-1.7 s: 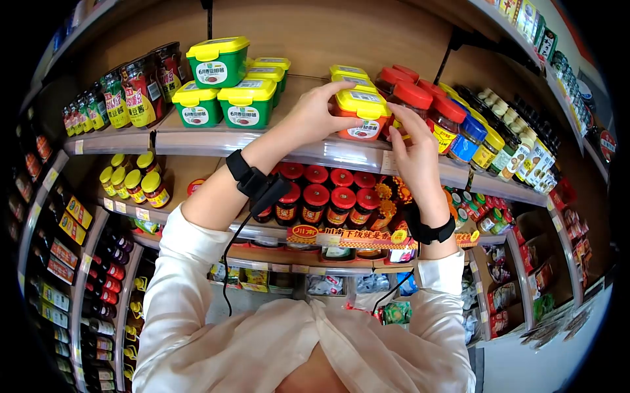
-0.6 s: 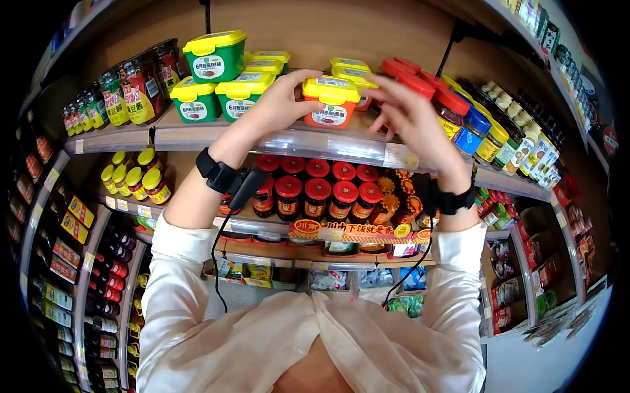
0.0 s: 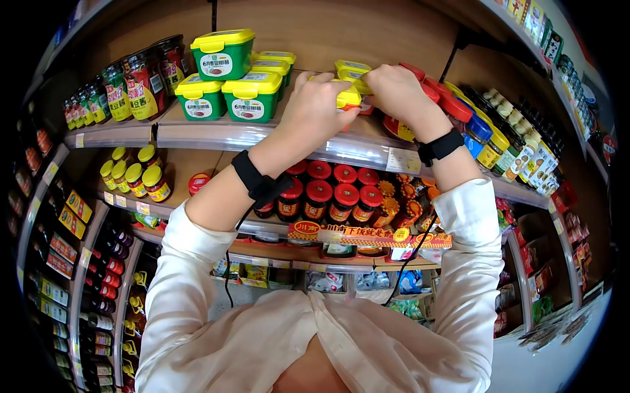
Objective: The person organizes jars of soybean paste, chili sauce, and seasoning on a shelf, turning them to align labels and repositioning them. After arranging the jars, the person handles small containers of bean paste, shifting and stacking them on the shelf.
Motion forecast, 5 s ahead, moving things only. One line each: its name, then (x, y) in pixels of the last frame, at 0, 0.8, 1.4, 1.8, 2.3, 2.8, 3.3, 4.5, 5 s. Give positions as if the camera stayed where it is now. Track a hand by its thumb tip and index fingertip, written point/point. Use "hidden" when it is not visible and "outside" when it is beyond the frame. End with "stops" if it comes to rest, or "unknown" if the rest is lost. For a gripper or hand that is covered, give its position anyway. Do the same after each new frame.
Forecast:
orange tub with yellow lid: (337, 102) (326, 101) (313, 92) (312, 106) stops
orange tub with yellow lid: (358, 86) (360, 108) (362, 115) stops
orange tub with yellow lid: (351, 67) (351, 67) (351, 67) (344, 72) (354, 38) (345, 61) stops
left hand: (355, 110)/(348, 82) (334, 104)/(328, 80) (326, 126)/(333, 108) (281, 117)/(289, 94) (293, 76)/(298, 53) (316, 65)/(321, 35) (315, 72)/(319, 39) (316, 89)/(317, 54) (302, 207)/(303, 206)
right hand: (372, 95)/(372, 84) (377, 101)/(379, 101) (372, 62)/(356, 35) (359, 83)/(345, 69) (364, 44)/(362, 29) (352, 62)/(345, 37) (347, 60)/(352, 31) (365, 104)/(379, 72) (330, 262)/(328, 254)

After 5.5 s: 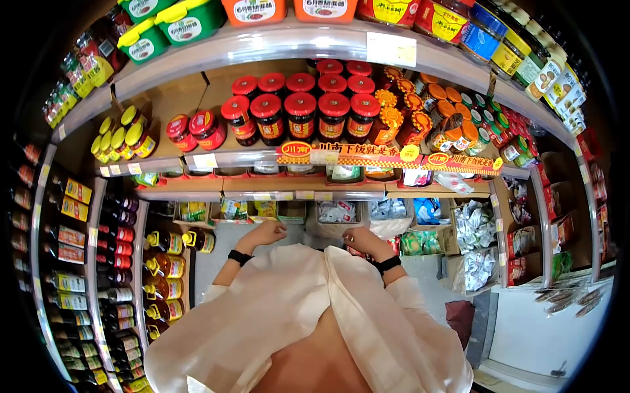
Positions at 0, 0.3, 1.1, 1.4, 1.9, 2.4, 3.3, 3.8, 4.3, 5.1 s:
left hand: (285, 233)/(284, 227) (289, 227)/(289, 221) (328, 99)/(325, 84) (339, 112)/(330, 86) (338, 117)/(331, 90) (342, 109)/(332, 87) (357, 102)/(353, 88) (397, 103)/(391, 86) (392, 106)/(386, 84) (417, 123)/(414, 111)
right hand: (344, 240)/(344, 234) (355, 230)/(354, 225) (392, 116)/(392, 105) (355, 112)/(363, 89) (357, 117)/(362, 94) (445, 92)/(442, 87) (386, 124)/(389, 105) (421, 158)/(421, 153) (405, 175)/(407, 167) (397, 185)/(397, 179)

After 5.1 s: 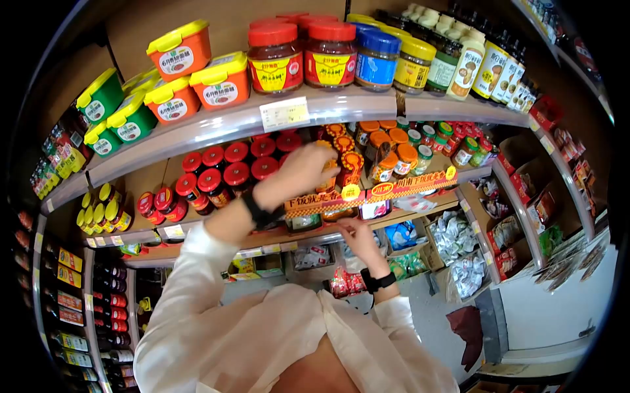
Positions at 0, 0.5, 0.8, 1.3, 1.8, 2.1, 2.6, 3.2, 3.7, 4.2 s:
left hand: (336, 168)/(332, 157) (276, 243)/(276, 240) (304, 175)/(308, 167) (370, 55)/(358, 24) (361, 56)/(364, 26) (341, 51)/(369, 29) (350, 49)/(378, 32) (350, 48)/(376, 33) (350, 48)/(374, 33) (396, 52)/(416, 37)
right hand: (340, 226)/(340, 220) (346, 230)/(344, 221) (430, 87)/(425, 74) (371, 42)/(370, 23) (379, 46)/(363, 27) (375, 44)/(367, 18) (386, 50)/(364, 27) (379, 49)/(365, 21) (380, 48)/(370, 19) (412, 46)/(414, 32)

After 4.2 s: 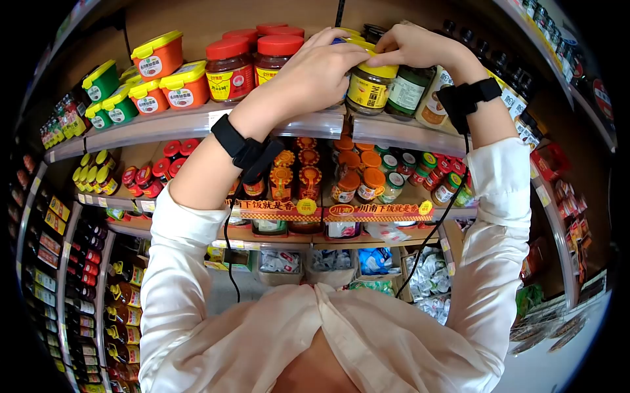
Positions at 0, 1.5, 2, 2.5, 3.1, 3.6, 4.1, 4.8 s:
yellow-lidded sesame paste jar: (370, 85) (392, 101) stops
left hand: (336, 67)/(365, 51) (407, 76)/(398, 43) (416, 79)/(397, 47) (425, 81)/(406, 40) stops
right hand: (370, 61)/(384, 48) (435, 61)/(412, 37) (432, 67)/(400, 43) (413, 59)/(403, 34) (417, 65)/(419, 43) (411, 63)/(408, 38) (410, 63)/(418, 45) (412, 61)/(410, 39)

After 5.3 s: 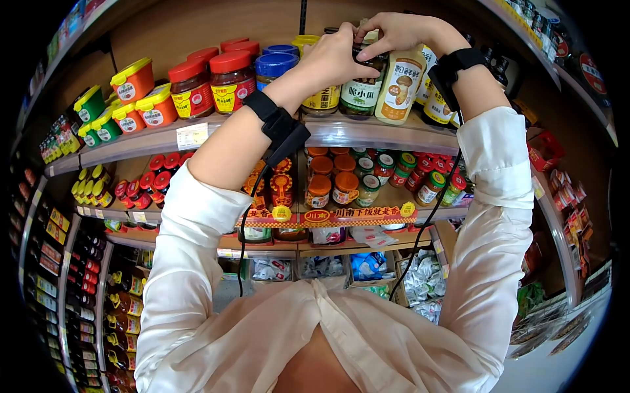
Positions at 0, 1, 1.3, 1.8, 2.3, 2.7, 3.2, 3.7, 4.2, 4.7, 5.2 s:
soy sauce bottle with yellow-white label: hidden (429, 69) (429, 69) (429, 69) (429, 69) (429, 69) (429, 69) (429, 69) (429, 69) (407, 66) (405, 67)
right hand: (360, 59)/(360, 39) (422, 90)/(434, 75) (386, 111)/(419, 95) (383, 107)/(408, 92) (383, 107)/(406, 94) (382, 107)/(405, 96) (343, 219)/(345, 218) (373, 208)/(375, 206) (459, 124)/(462, 113) (437, 109)/(436, 102) (437, 110)/(434, 104)

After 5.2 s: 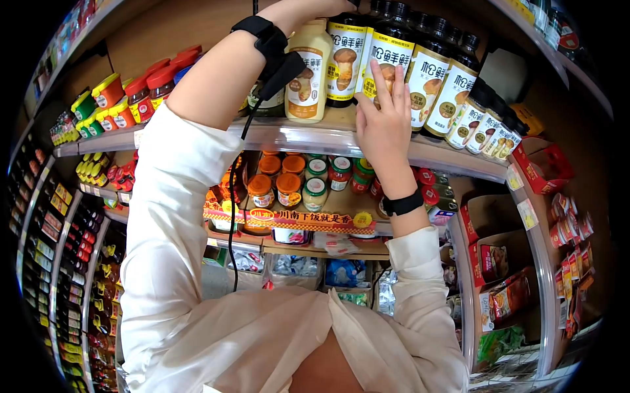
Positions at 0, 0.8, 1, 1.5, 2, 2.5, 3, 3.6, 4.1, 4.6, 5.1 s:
left hand: (354, 9)/outside (322, 29)/(322, 13) (320, 33)/(324, 18) (315, 33)/(316, 20) (315, 34)/(312, 18) (314, 33)/(312, 14) (318, 33)/(310, 23) (331, 26)/(323, 4) (357, 41)/(329, 16) (359, 37)/(334, 20) (363, 38)/(340, 19)
right hand: (364, 105)/(361, 97) outside outside (338, 2)/outside outside outside outside (442, 67)/(445, 56) (399, 123)/(430, 116) stops

